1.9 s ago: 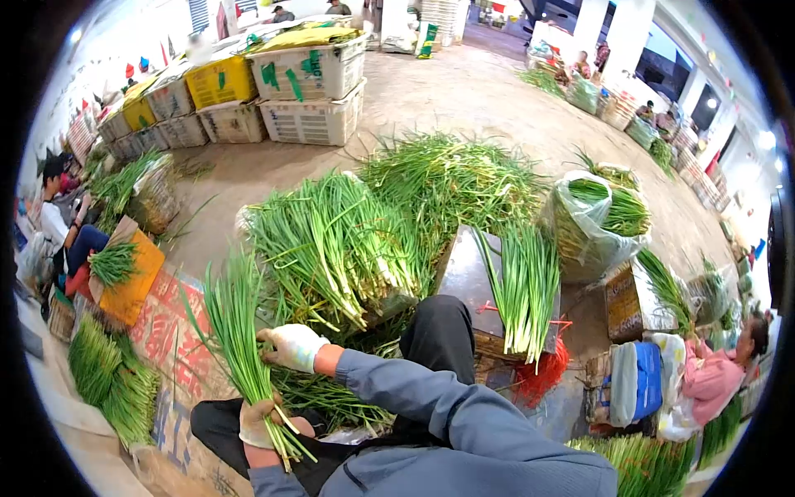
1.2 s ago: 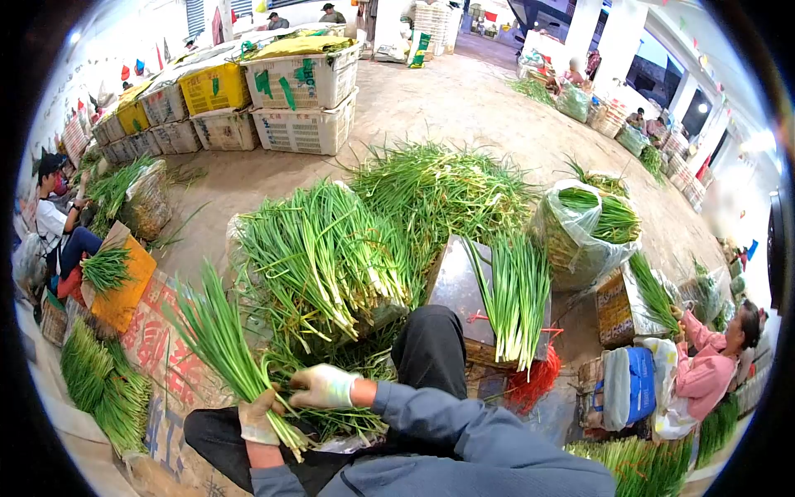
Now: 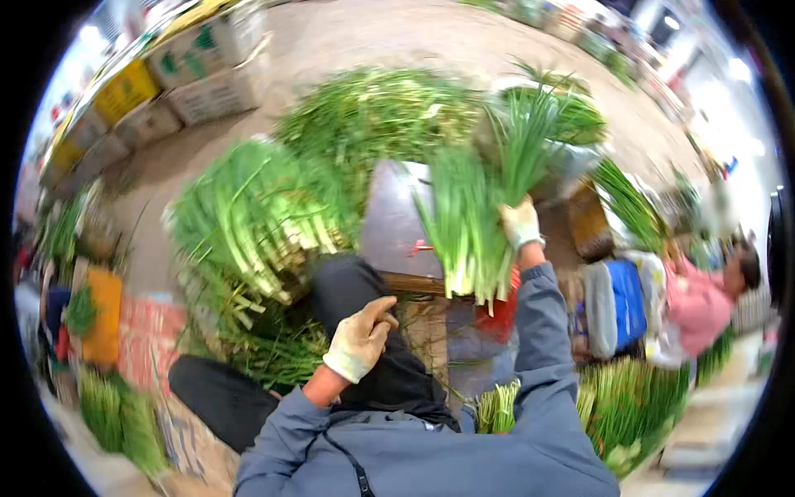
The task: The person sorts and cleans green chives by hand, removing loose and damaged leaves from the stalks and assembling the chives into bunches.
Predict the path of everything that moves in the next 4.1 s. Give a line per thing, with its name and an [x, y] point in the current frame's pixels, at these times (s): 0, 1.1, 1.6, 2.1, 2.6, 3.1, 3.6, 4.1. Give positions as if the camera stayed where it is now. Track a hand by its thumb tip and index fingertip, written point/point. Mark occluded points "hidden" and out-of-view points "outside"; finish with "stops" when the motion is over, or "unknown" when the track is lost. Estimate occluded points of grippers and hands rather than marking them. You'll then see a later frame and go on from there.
bunch of green chives: hidden [215, 297] [181, 332] [196, 337] [180, 351] [178, 344] [158, 363] [160, 361]
left hand: [388, 326]/[394, 298] [252, 343]/[251, 348] [193, 341]/[198, 335] [205, 350]/[216, 342] [193, 350]/[201, 344] [194, 351]/[203, 344] [171, 364]/[180, 358] [177, 358]/[183, 355]
right hand: [502, 202]/[510, 199] [235, 324]/[246, 315] [274, 376]/[268, 369] [219, 356]/[223, 357] [261, 356]/[268, 351] [227, 361]/[229, 358] [263, 344]/[265, 331] [257, 349]/[272, 333]

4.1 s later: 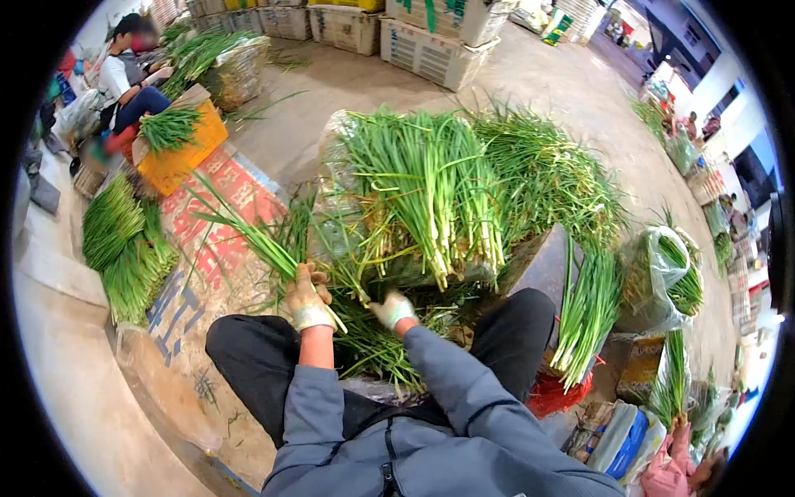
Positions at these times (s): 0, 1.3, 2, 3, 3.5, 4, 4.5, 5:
bunch of green chives: [273, 252] [360, 238] [318, 237] [363, 256] [370, 260] [373, 258] [368, 254] [384, 263]
left hand: [301, 264]/[308, 266] [379, 270]/[377, 271] [355, 253]/[360, 253] [401, 286]/[391, 278] [410, 294]/[402, 279] [407, 284]/[403, 291] [386, 274]/[395, 282] [395, 299]/[417, 297]
right hand: [368, 305]/[389, 300] [403, 324]/[402, 326] [423, 230]/[433, 230] [462, 277]/[457, 280] [414, 294]/[417, 292] [422, 294]/[426, 292] [457, 321]/[455, 310] [404, 312]/[399, 316]

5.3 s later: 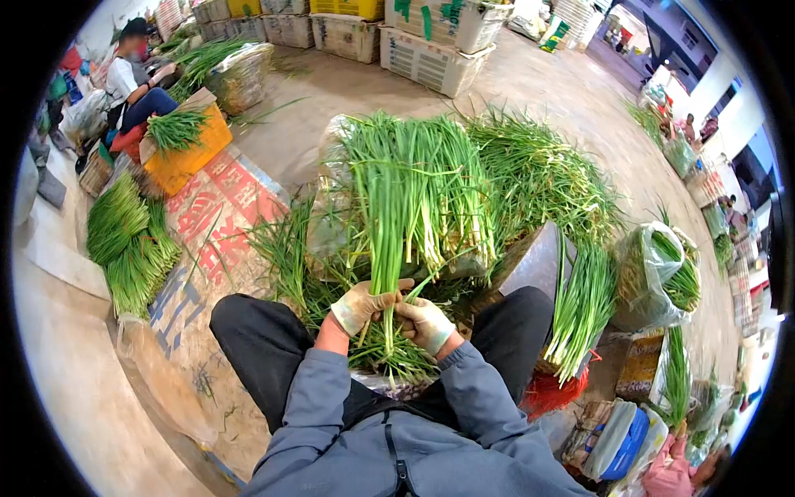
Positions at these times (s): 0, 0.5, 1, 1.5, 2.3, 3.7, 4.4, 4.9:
bunch of green chives: [386, 248] [338, 238] [357, 234] [322, 243] [333, 230] [346, 231] [313, 232] [281, 235]
left hand: [396, 295]/[401, 301] [360, 272]/[373, 260] [370, 283]/[384, 264] [342, 257]/[350, 257] [368, 259]/[368, 257] [368, 268]/[380, 261] [352, 252]/[354, 254] [310, 246]/[313, 245]
right hand: [397, 303]/[396, 307] [396, 320]/[410, 310] [390, 294]/[388, 293] [382, 308]/[392, 288] [380, 288]/[383, 292] [383, 279]/[382, 277] [389, 276]/[375, 274] [409, 347]/[418, 344]

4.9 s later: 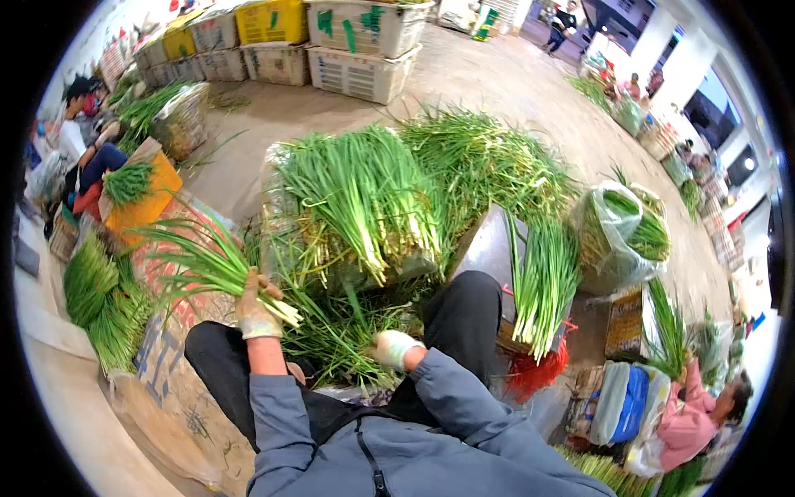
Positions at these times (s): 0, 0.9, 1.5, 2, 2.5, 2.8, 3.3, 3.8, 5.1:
bunch of green chives: [224, 267] [249, 224] [298, 191] [255, 236] [239, 245] [212, 252] [447, 235] [584, 247] hidden
left hand: [250, 272]/[254, 271] [276, 252]/[278, 250] [309, 231]/[312, 232] [281, 257]/[286, 257] [269, 265]/[266, 267] [247, 273]/[243, 273] [415, 330]/[408, 296] [430, 284]/[429, 268] [450, 284]/[441, 271]
right hand: [367, 353]/[377, 348] [435, 436]/[439, 441] [411, 435]/[415, 440] [486, 370]/[489, 368] [491, 349]/[490, 348] [503, 347]/[503, 345] [398, 291]/[434, 268] [563, 279]/[585, 276] [557, 299]/[579, 300]

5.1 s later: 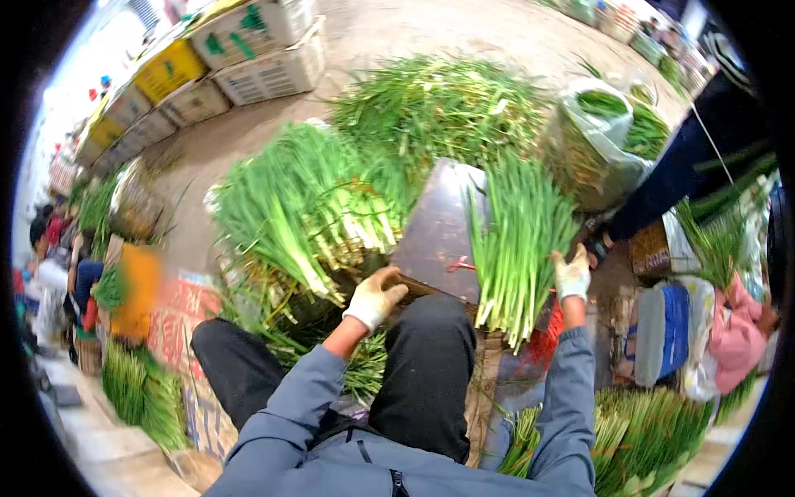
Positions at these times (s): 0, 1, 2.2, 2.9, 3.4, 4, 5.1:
bunch of green chives: hidden [247, 291] [207, 306] [225, 299] [238, 303] [232, 295] [244, 306]
left hand: [405, 288]/[395, 272] [261, 300]/[277, 294] [226, 318]/[234, 318] [243, 317]/[253, 315] [249, 328]/[268, 321] [246, 322]/[254, 321] [268, 319]/[270, 314]
right hand: [554, 252]/[583, 243] [278, 334]/[288, 329] [294, 279]/[308, 276] [299, 328]/[303, 325] [262, 338]/[268, 343] [265, 349]/[269, 341] [274, 346]/[281, 345]

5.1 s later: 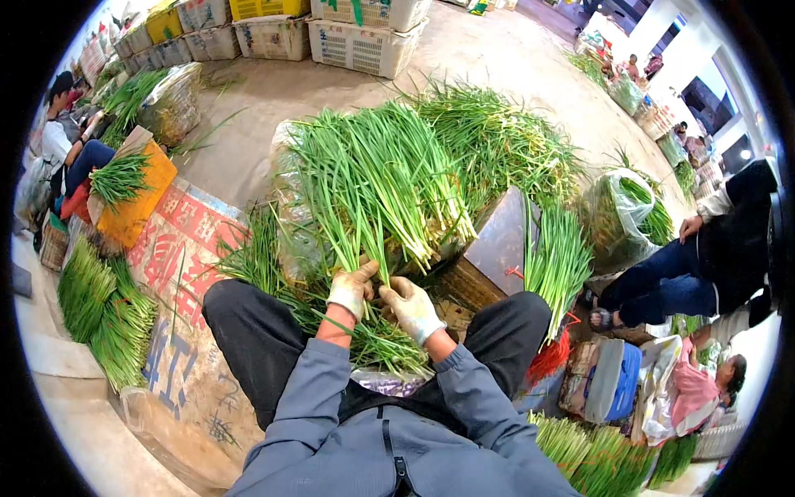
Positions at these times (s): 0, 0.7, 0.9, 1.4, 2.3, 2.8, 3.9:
bunch of green chives: [345, 242] [272, 240] [279, 233] [308, 233] [297, 227] [305, 233] [290, 218]
left hand: [373, 262]/[370, 259] [312, 246]/[302, 247] [314, 249]/[308, 255] [325, 250]/[324, 240] [327, 234]/[328, 235] [342, 248]/[342, 246] [323, 243]/[317, 236]
right hand: [382, 288]/[381, 291] [423, 308]/[423, 304] [400, 309]/[408, 299] [351, 313]/[359, 310] [387, 299]/[384, 296] [399, 256]/[408, 255] [380, 340]/[382, 335]

